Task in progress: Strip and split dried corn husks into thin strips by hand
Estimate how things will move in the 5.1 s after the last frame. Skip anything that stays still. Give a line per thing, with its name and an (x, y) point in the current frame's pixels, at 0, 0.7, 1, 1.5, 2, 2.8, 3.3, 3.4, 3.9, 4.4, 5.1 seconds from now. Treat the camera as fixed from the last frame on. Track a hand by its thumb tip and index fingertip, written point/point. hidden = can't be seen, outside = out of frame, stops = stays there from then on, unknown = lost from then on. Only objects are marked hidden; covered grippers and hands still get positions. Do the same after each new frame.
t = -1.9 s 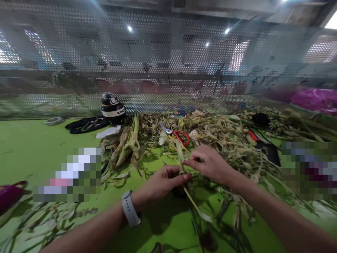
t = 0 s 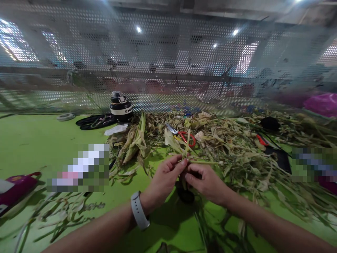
pale green corn husk strip bundle: (186, 160) (185, 164) (192, 176) (193, 182) (188, 173) (187, 163) (187, 163) (188, 164) (190, 169) (187, 161) (181, 159)
left hand: (190, 162)/(190, 164) (188, 162)/(188, 167) (199, 179)/(198, 190) (202, 185)/(197, 196) (195, 169)/(194, 177) (189, 162)/(191, 173) (190, 162)/(190, 171) (192, 163)/(190, 173) (196, 170)/(194, 173) (186, 163)/(190, 165) (183, 156)/(186, 159)
right hand: (182, 175)/(186, 183) (187, 176)/(190, 184) (190, 165)/(190, 169) (191, 161)/(190, 166) (193, 165)/(199, 172) (193, 168)/(199, 174) (192, 170)/(194, 178) (193, 170)/(195, 179) (191, 158)/(189, 162) (203, 147)/(201, 145) (180, 178)/(191, 186)

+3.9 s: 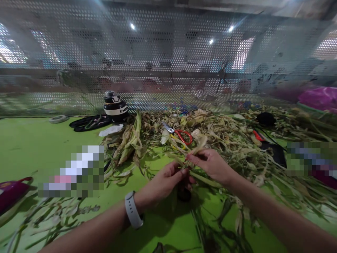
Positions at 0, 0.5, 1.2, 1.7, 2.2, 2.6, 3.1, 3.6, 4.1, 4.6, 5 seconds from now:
pale green corn husk strip bundle: (185, 167) (183, 160) (176, 158) (183, 166) (180, 180) (182, 163) (179, 155) (179, 156) (171, 149) (180, 155) (183, 156)
left hand: (192, 169)/(190, 171) (182, 162)/(186, 163) (178, 155)/(182, 157) (186, 167)/(188, 167) (192, 190)/(189, 196) (188, 166)/(191, 166) (180, 157)/(184, 152) (182, 159)/(183, 154) (172, 151)/(172, 145) (181, 157)/(185, 150) (185, 163)/(185, 153)
right hand: (187, 156)/(185, 161) (198, 145)/(197, 143) (176, 177)/(188, 184) (186, 171)/(181, 152) (181, 176)/(177, 178) (188, 159)/(195, 166) (184, 168)/(189, 168) (179, 175)/(187, 181) (178, 171)/(181, 178) (189, 156)/(190, 158) (189, 156)/(191, 160)

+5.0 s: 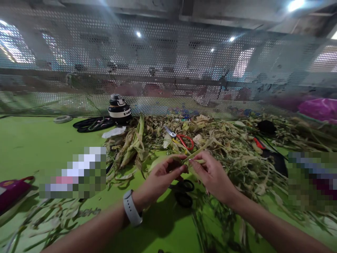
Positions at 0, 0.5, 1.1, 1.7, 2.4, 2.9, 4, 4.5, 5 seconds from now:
pale green corn husk strip bundle: (186, 161) (179, 156) (185, 162) (185, 161) (177, 162) (184, 161) (190, 164) (180, 156) (185, 168)
left hand: (188, 168)/(187, 158) (178, 159)/(177, 154) (184, 171)/(187, 165) (185, 165)/(182, 158) (182, 162)/(177, 157) (188, 166)/(186, 164) (189, 170)/(187, 168) (180, 159)/(178, 160) (187, 165)/(183, 166)
right hand: (191, 161)/(193, 165) (188, 168)/(188, 160) (190, 162)/(190, 165) (188, 159)/(189, 162) (186, 184)/(177, 172) (190, 161)/(187, 166) (195, 156)/(197, 162) (193, 161)/(194, 165) (192, 170)/(191, 171)

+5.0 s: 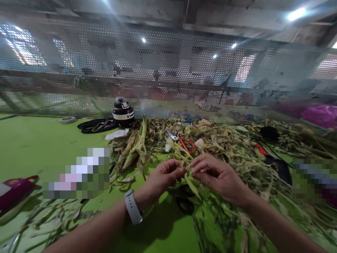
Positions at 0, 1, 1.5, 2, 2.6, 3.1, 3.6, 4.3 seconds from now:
pale green corn husk strip bundle: (187, 172) (189, 176) (191, 180) (194, 184) (189, 178) (196, 195) (199, 201) (193, 182)
left hand: (188, 169)/(185, 171) (190, 177)/(189, 184) (189, 185)/(187, 192) (193, 193)/(194, 196) (191, 178)/(189, 182) (201, 198)/(202, 202) (202, 201)/(201, 213) (197, 181)/(189, 193)
right hand: (194, 175)/(193, 176) (191, 173)/(193, 164) (190, 176)/(193, 179) (190, 175)/(197, 180) (190, 180)/(196, 184) (188, 180)/(200, 186) (191, 162)/(198, 172) (199, 154)/(204, 174)

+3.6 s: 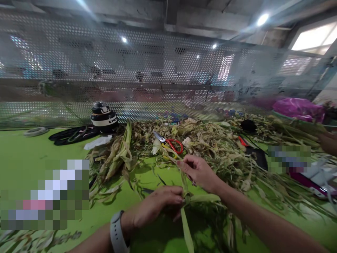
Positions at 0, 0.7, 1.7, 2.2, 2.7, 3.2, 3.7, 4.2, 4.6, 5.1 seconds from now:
pale green corn husk strip bundle: (186, 200) (180, 182) (169, 163) (164, 164) (177, 181) (174, 184) (179, 193) (174, 183) (172, 169) (168, 167)
left hand: (188, 199)/(188, 211) (183, 180)/(177, 193) (172, 165)/(178, 162) (168, 163)/(169, 168) (182, 180)/(179, 189) (180, 184)/(180, 192) (188, 200)/(185, 212) (178, 177)/(179, 189) (172, 170)/(175, 178) (173, 169)/(166, 179)
right hand: (176, 162)/(185, 171) (184, 153)/(191, 171) (174, 177)/(182, 183) (171, 187)/(185, 200) (192, 152)/(192, 163) (179, 171)/(186, 177) (173, 176)/(176, 180) (178, 176)/(188, 183) (186, 160)/(189, 162) (177, 177)/(186, 184)

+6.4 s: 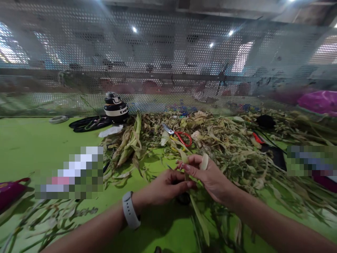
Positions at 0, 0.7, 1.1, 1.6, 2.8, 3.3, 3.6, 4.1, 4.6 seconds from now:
pale green corn husk strip bundle: (187, 179) (186, 170) (176, 157) (184, 164) (179, 159) (175, 155) (170, 151) (178, 158) (177, 155)
left hand: (195, 185)/(192, 195) (188, 170)/(187, 179) (181, 158)/(179, 169) (185, 164)/(186, 173) (184, 161)/(189, 160) (178, 155)/(179, 152) (176, 154)/(178, 152) (180, 161)/(183, 163) (179, 158)/(177, 152)
right hand: (182, 167)/(182, 168) (189, 153)/(191, 161) (183, 166)/(192, 177) (187, 155)/(187, 162) (176, 175)/(180, 182) (177, 174)/(181, 179) (184, 167)/(181, 167) (192, 154)/(191, 157) (187, 158)/(189, 148)

